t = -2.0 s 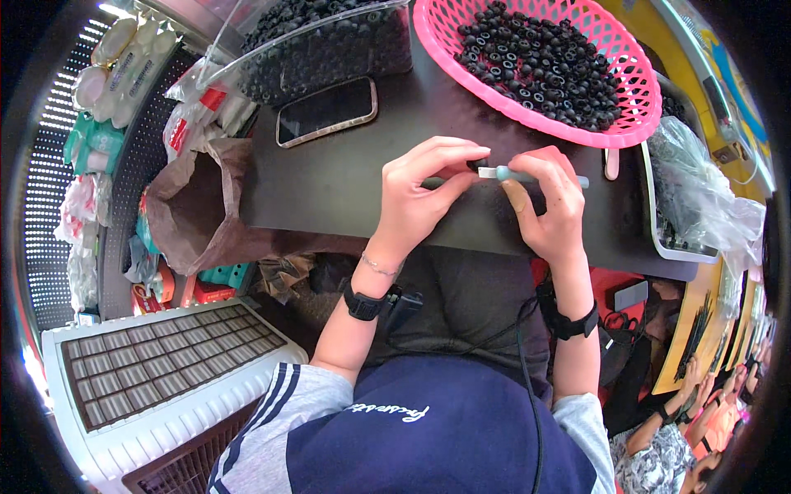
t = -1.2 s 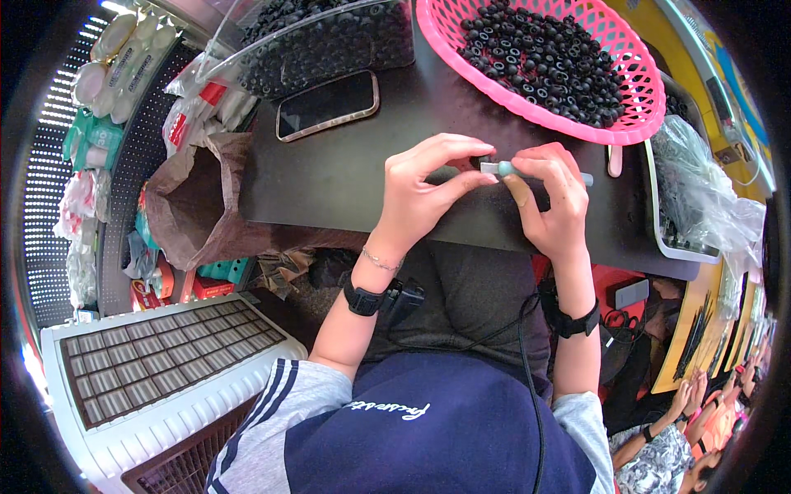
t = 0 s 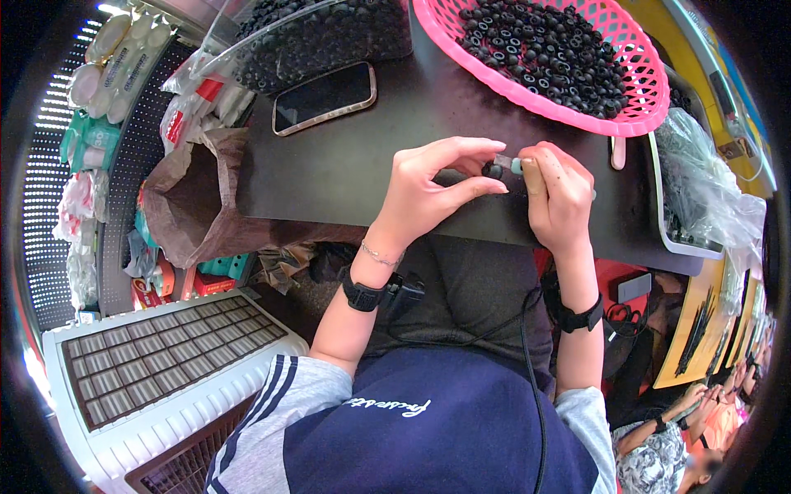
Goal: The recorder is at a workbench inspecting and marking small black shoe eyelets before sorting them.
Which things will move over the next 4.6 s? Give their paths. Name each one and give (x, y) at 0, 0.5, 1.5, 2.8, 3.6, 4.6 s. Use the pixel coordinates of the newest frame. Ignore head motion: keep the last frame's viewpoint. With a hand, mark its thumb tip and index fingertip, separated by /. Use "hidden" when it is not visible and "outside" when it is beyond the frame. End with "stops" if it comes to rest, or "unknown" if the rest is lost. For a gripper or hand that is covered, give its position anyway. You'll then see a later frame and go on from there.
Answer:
small black eyelet: (492, 170) (492, 170) (486, 169) (485, 158) stops
left hand: (498, 187)/(496, 144) (498, 187)/(497, 152) (495, 182)/(493, 160) (483, 168)/(483, 139) stops
right hand: (521, 158)/(526, 161) (521, 160)/(526, 162) (518, 162)/(523, 164) (509, 176)/(524, 164) stops

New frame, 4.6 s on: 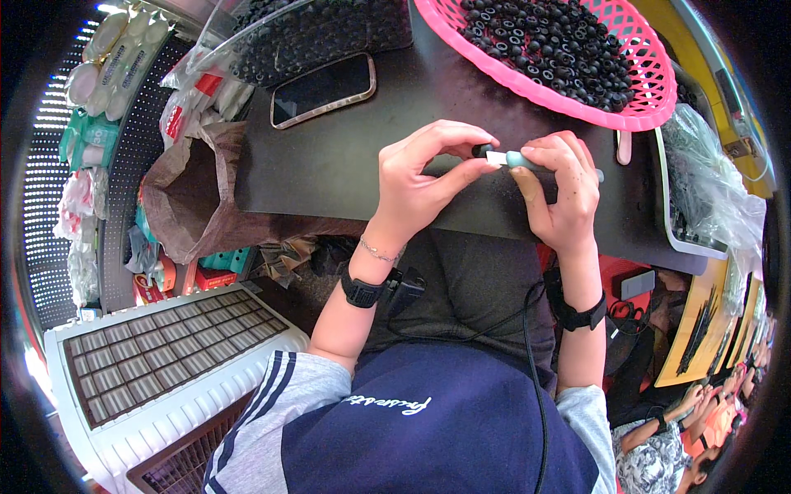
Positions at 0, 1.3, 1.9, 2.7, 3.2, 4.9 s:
small black eyelet: (482, 151) (483, 146) (481, 153) (477, 152) (482, 153) outside
left hand: (485, 163)/(483, 135) (484, 156)/(480, 139) (488, 168)/(477, 136) (483, 165)/(476, 146) (489, 168)/(478, 138) outside

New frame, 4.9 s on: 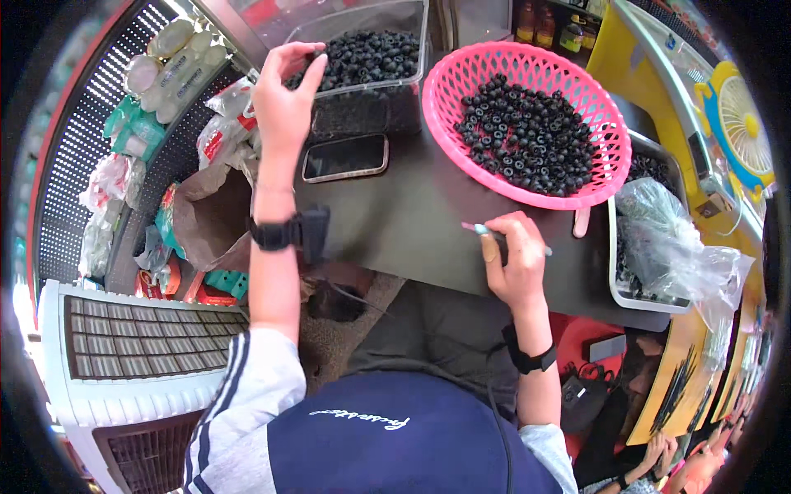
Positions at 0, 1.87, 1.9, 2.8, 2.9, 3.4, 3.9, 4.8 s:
small black eyelet: hidden (462, 218) (462, 219) (462, 220) (462, 220) (461, 221) (467, 227) (474, 234)
left hand: (322, 58)/(313, 50) (462, 228)/(465, 207) (463, 228)/(465, 207) unknown

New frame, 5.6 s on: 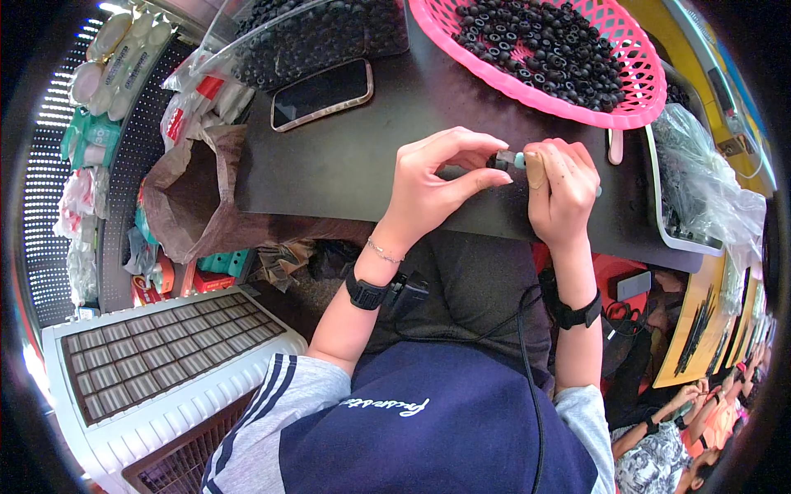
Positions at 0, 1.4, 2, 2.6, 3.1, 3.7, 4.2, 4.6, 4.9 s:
teal craft knife: (525, 162) (522, 162) (540, 152) (535, 154) (539, 158) (524, 155) (535, 159) stops
small black eyelet: (498, 162) (496, 161) (494, 155) (480, 142) (479, 135) hidden hidden hidden hidden
small black eyelet: hidden hidden hidden hidden hidden hidden hidden (477, 11) (479, 140)
left hand: (498, 177)/(498, 144) (500, 173)/(495, 150) (490, 161)/(495, 145) (482, 150)/(472, 134) (490, 147)/(477, 125) outside (460, 41)/(461, 40) (491, 34)/(488, 4) (483, 155)/(480, 127)
right hand: (524, 152)/(528, 152) (520, 153)/(526, 151) (545, 143)/(543, 148) (541, 150)/(539, 152) (547, 149)/(537, 155) (532, 149)/(529, 149) (522, 151)/(524, 148) (526, 151)/(535, 145) (525, 161)/(533, 142)

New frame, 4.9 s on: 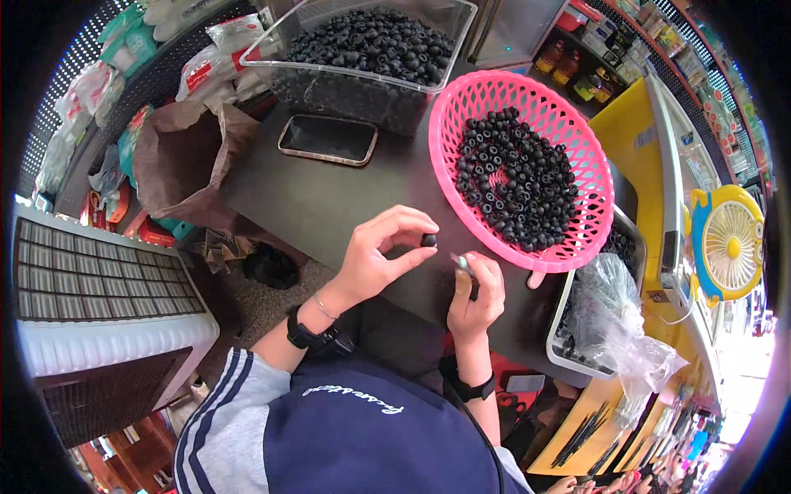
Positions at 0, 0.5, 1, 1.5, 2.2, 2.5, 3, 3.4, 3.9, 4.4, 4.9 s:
small black eyelet: (429, 240) (434, 250) (429, 252) (430, 253) (434, 260) (436, 268) stops
left hand: (427, 251)/(434, 231) (433, 261)/(440, 243) (428, 260)/(437, 242) (431, 263)/(437, 246) (438, 278)/(441, 247) (441, 287)/(446, 258) stops
right hand: (457, 265)/(468, 255) (448, 265)/(459, 251) (442, 269)/(453, 255) (443, 268)/(454, 256) (460, 267)/(464, 262) (457, 265)/(458, 265) stops

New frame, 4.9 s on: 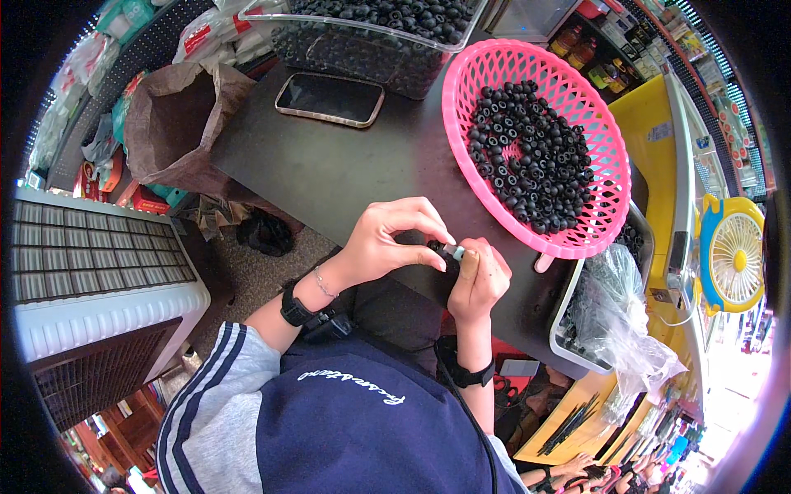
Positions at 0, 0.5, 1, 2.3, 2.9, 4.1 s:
teal craft knife: (460, 253) (459, 256) (478, 256) (458, 238) (473, 237) (473, 244)
small black eyelet: hidden hidden hidden hidden (549, 136) (448, 223)
left hand: (442, 265)/(447, 242) (443, 265)/(447, 244) (444, 257)/(451, 234) (516, 184)/(528, 176) (541, 151)/(554, 137) (446, 243)/(462, 216)
right hand: (465, 245)/(461, 247) (464, 245)/(460, 248) (484, 255)/(478, 245) (443, 233)/(455, 227) (458, 232)/(471, 224) (465, 244)/(477, 236)

